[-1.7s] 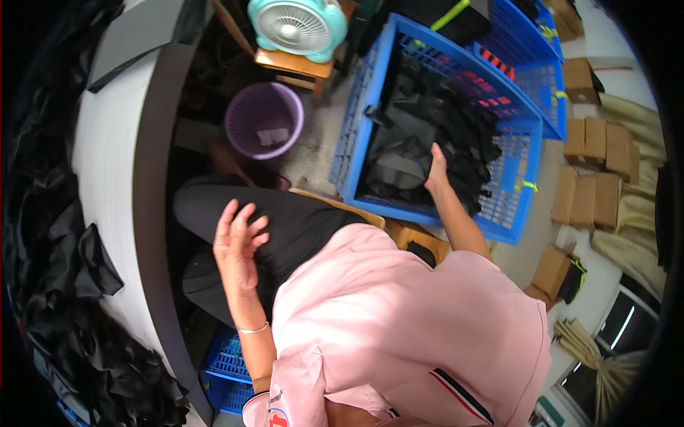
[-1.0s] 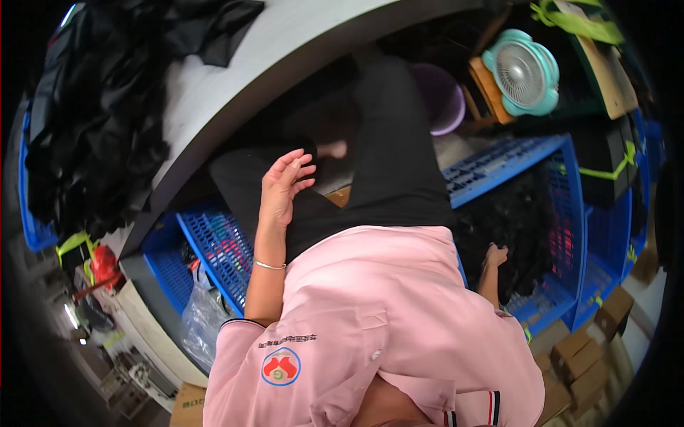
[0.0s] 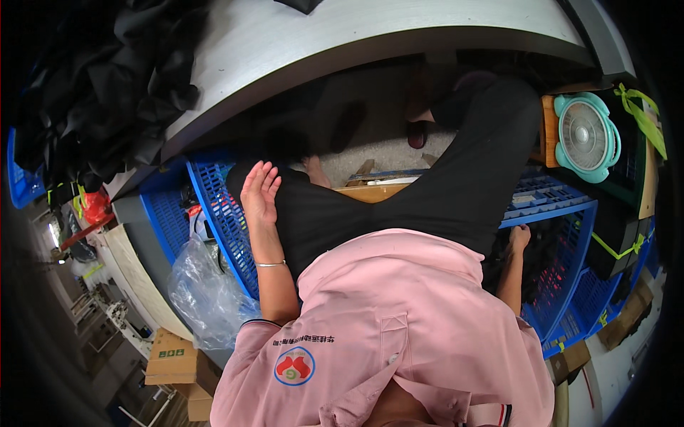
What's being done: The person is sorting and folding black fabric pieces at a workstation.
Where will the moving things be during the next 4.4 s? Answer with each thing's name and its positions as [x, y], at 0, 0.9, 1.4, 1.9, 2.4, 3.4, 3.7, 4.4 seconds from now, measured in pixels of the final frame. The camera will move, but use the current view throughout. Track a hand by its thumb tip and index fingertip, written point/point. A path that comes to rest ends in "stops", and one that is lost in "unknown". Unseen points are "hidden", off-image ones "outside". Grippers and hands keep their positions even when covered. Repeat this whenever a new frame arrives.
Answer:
black fabric sleeve with strap loop: [286, 144] [286, 144] [286, 144] [412, 67] [428, 86] [487, 159] [502, 174] [512, 173]
right hand: [515, 227]/[518, 223] [514, 226]/[521, 222] [478, 120]/[476, 105] [416, 87]/[412, 75] [446, 83]/[441, 84] [469, 127]/[460, 105] [525, 98]/[491, 68] [555, 106]/[536, 42]

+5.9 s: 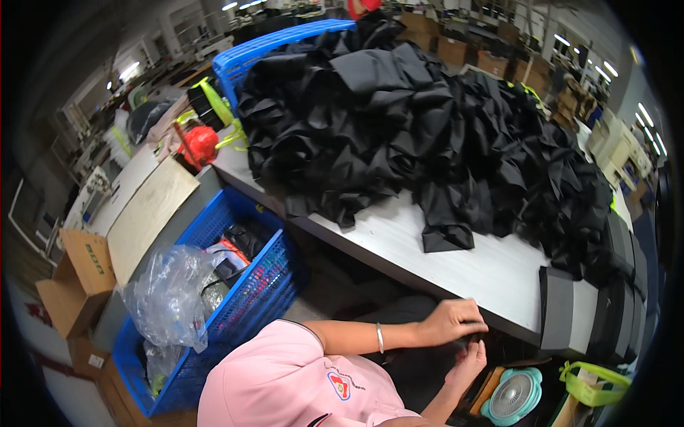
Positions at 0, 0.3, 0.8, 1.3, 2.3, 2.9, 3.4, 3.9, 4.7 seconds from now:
black fabric sleeve with strap loop: [454, 347] [448, 358] [432, 389] [420, 312] [439, 306] [456, 287] [492, 270] [494, 277] [489, 267]
left hand: [481, 329]/[481, 326] [482, 296]/[482, 312] [448, 381]/[445, 391] [477, 292]/[476, 284] [455, 328]/[465, 312] [447, 280]/[453, 280] [457, 261]/[460, 250] [474, 286]/[476, 284] [459, 257]/[461, 251]
right hand: [474, 341]/[476, 334] [483, 352]/[479, 343] [443, 340]/[441, 347] [416, 343]/[411, 343] [496, 320]/[502, 310] [488, 326]/[493, 330] [504, 308]/[501, 306] [476, 295]/[479, 291] [503, 305]/[508, 304]

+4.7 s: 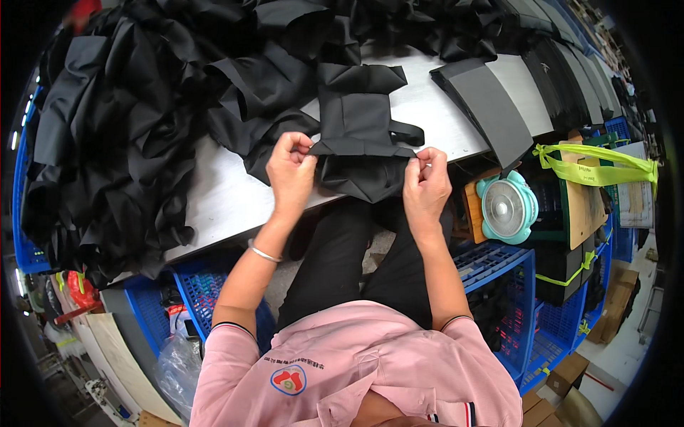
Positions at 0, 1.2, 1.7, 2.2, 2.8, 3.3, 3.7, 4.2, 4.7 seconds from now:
black fabric sleeve with strap loop: [360, 130] [371, 117] [352, 130] [357, 136] [356, 145] stops
gray foam panel: [488, 110] [488, 110] [488, 110] [488, 110] [483, 116] [428, 240] [424, 253] [419, 276] [358, 253]
left hand: [314, 149]/[308, 144] [356, 163]/[350, 147] [327, 180]/[313, 151] [345, 155]/[336, 139] [409, 227]/[419, 207] [401, 248]/[432, 234] [375, 262]/[407, 239] [412, 297]/[438, 245] [354, 237]/[371, 214]
right hand: [415, 160]/[421, 155] [417, 161]/[419, 149] [413, 172]/[407, 145] [489, 142]/[506, 124] [474, 162]/[478, 142] [430, 293]/[426, 278] [411, 308]/[406, 295] [413, 318]/[410, 305] [424, 302]/[445, 272]

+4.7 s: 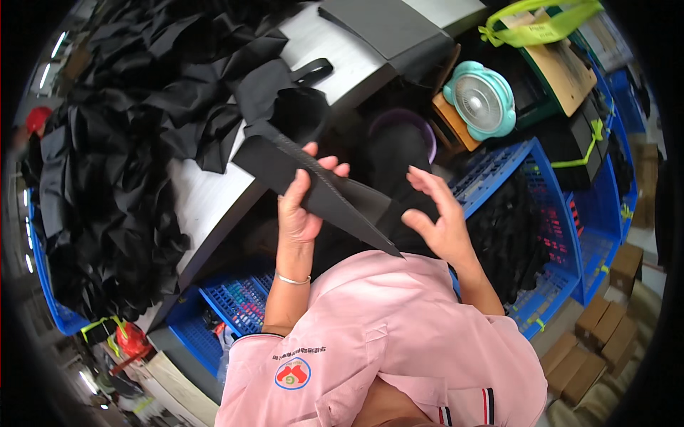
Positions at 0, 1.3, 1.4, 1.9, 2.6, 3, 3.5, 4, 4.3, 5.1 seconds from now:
black fabric sleeve with strap loop: [278, 98] [338, 100] [341, 95] [323, 98] [314, 108] [309, 110] [301, 112] [299, 102] [307, 89] [288, 108]
left hand: [297, 172]/[312, 147] [343, 202]/[328, 162] [352, 196]/[320, 149] [344, 172]/[314, 133] [326, 181]/[308, 149] [317, 185]/[302, 156] [325, 189]/[307, 155] [284, 177]/[282, 161] [315, 162]/[320, 171] [294, 188]/[291, 183]
right hand: [404, 213]/[414, 174] [359, 111]/[353, 101] [368, 96]/[360, 90] [363, 105]/[348, 103] [359, 116]/[347, 111] [356, 122]/[342, 115] [341, 120]/[327, 118] [317, 144]/[306, 134] [318, 155]/[312, 138] [302, 170]/[301, 159]

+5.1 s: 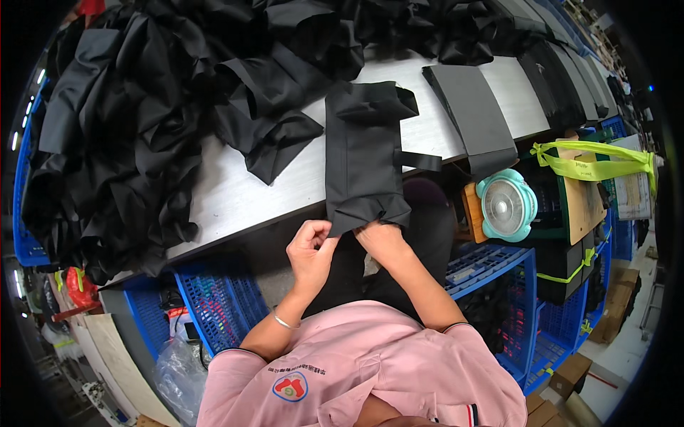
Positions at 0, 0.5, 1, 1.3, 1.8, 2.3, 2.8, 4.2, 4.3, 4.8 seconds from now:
black fabric sleeve with strap loop: [366, 156] [352, 186] [363, 228] [351, 216] [362, 216] [362, 187] [361, 179] [392, 253] [400, 261] [467, 333]
left hand: [332, 231]/[331, 225] [329, 195]/[336, 188] [338, 224]/[342, 213] [342, 213]/[340, 204] [343, 219]/[343, 200] [366, 193]/[371, 175] [381, 199]/[387, 153] [375, 187]/[382, 181] [376, 189]/[383, 181] outside
right hand: [344, 216]/[348, 205] [369, 256]/[366, 260] [382, 223]/[381, 213] [379, 210]/[379, 205] [389, 218]/[386, 206] [386, 189]/[385, 196] [392, 235]/[392, 204] [429, 279]/[430, 263] [434, 282]/[434, 269] [451, 360]/[457, 357]

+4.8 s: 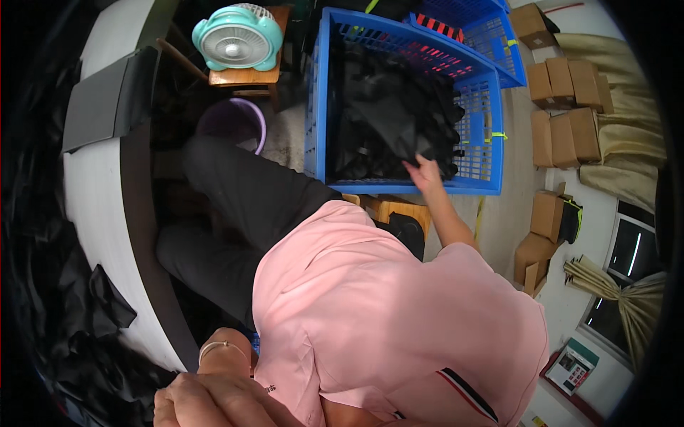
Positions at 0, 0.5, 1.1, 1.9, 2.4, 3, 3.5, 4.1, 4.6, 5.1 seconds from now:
black fabric sleeve: hidden hidden hidden [75, 294] [92, 245] [127, 213] [180, 189] [163, 180] [154, 184] [149, 214]
right hand: [414, 152]/[416, 142] [463, 186]/[464, 185] [259, 128]/[253, 118] [82, 309]/[77, 307] [117, 283]/[107, 295] [152, 225]/[146, 227] [108, 192]/[110, 190] [125, 197]/[122, 187] [146, 205]/[138, 189] [118, 247]/[115, 245]

